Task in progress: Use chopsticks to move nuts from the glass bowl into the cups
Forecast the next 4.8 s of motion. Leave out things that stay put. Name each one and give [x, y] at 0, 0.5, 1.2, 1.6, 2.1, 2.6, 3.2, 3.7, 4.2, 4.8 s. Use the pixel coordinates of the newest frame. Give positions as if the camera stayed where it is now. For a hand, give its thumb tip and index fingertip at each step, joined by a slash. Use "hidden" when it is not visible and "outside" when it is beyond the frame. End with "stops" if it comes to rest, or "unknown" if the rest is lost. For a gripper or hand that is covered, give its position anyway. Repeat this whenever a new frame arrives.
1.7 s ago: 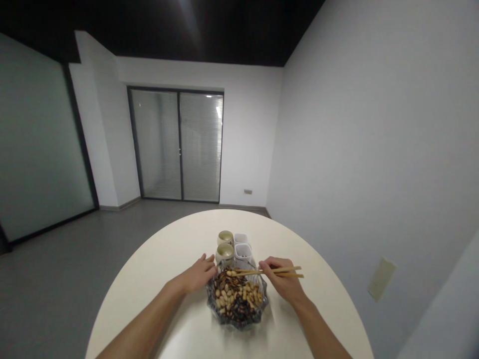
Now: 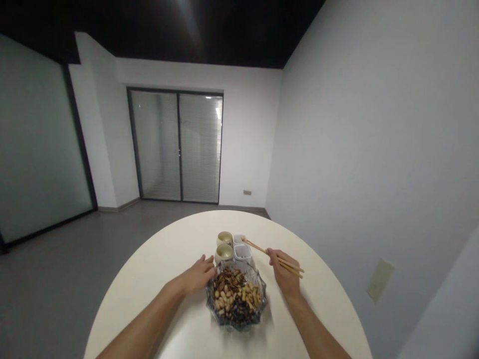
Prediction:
pair of wooden chopsticks: [273, 256] [272, 257] [269, 273] [268, 275] [267, 276] [271, 270] [267, 262] [255, 239] [250, 238] [251, 242]
small beige nut: hidden hidden hidden hidden [228, 286] [231, 275] [226, 252] [224, 231] hidden hidden
right hand: [270, 249]/[266, 257] [268, 250]/[263, 256] [270, 257]/[261, 273] [265, 259]/[259, 275] [265, 259]/[257, 276] [270, 255]/[261, 270] [267, 250]/[257, 257] [253, 229]/[246, 236] [249, 229]/[243, 237] [247, 232]/[242, 240]

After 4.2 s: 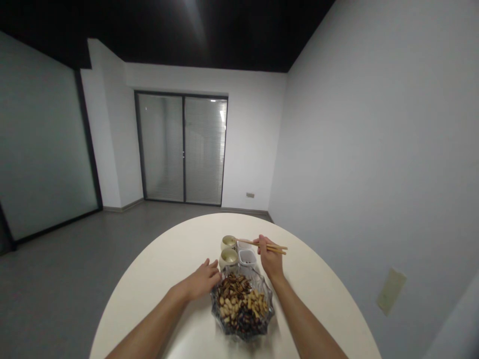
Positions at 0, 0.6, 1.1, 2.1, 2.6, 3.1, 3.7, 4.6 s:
pair of wooden chopsticks: [261, 245] [262, 249] [288, 272] [283, 281] [282, 280] [281, 279] [286, 274] [293, 269]
small dark brown nut: hidden hidden hidden hidden hidden [245, 282] [245, 270] [254, 259]
right hand: [260, 236]/[253, 243] [259, 239]/[253, 247] [288, 256]/[278, 270] [277, 267]/[275, 283] [275, 269]/[273, 285] [275, 270]/[273, 285] [284, 263]/[278, 280] [288, 258]/[280, 269]

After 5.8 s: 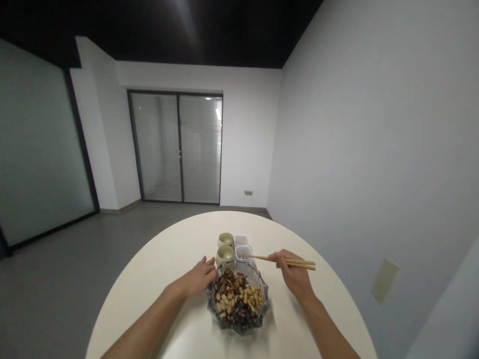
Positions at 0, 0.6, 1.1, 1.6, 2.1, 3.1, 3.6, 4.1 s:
pair of wooden chopsticks: [280, 260] [291, 268] [291, 269] [285, 264] [274, 264] [280, 256] [277, 254] [274, 255]
yellow cashew: hidden hidden [261, 292] [245, 277] [240, 271] [242, 243] [246, 236] [243, 241]
right hand: [275, 250]/[270, 261] [301, 248]/[285, 270] [295, 248]/[284, 272] [295, 246]/[280, 262] [277, 249]/[267, 262] [282, 249]/[271, 253] [275, 249]/[267, 250] [272, 251]/[264, 252]

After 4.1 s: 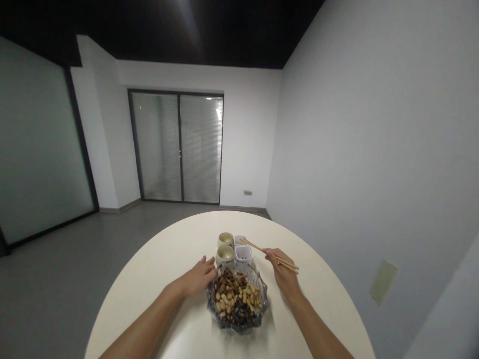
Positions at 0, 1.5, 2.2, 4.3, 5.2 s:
pair of wooden chopsticks: [271, 255] [271, 267] [269, 266] [268, 267] [271, 265]
right hand: [269, 251]/[262, 253] [268, 256]/[264, 268] stops

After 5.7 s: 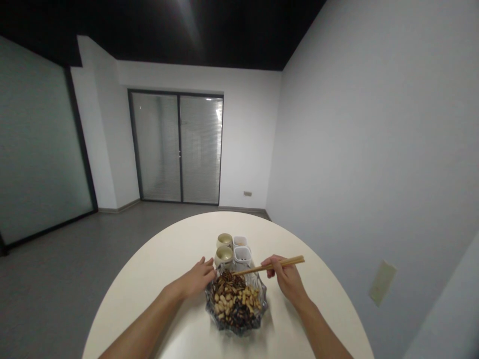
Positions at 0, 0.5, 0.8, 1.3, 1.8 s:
small brown seed: hidden hidden hidden [233, 273] [235, 263]

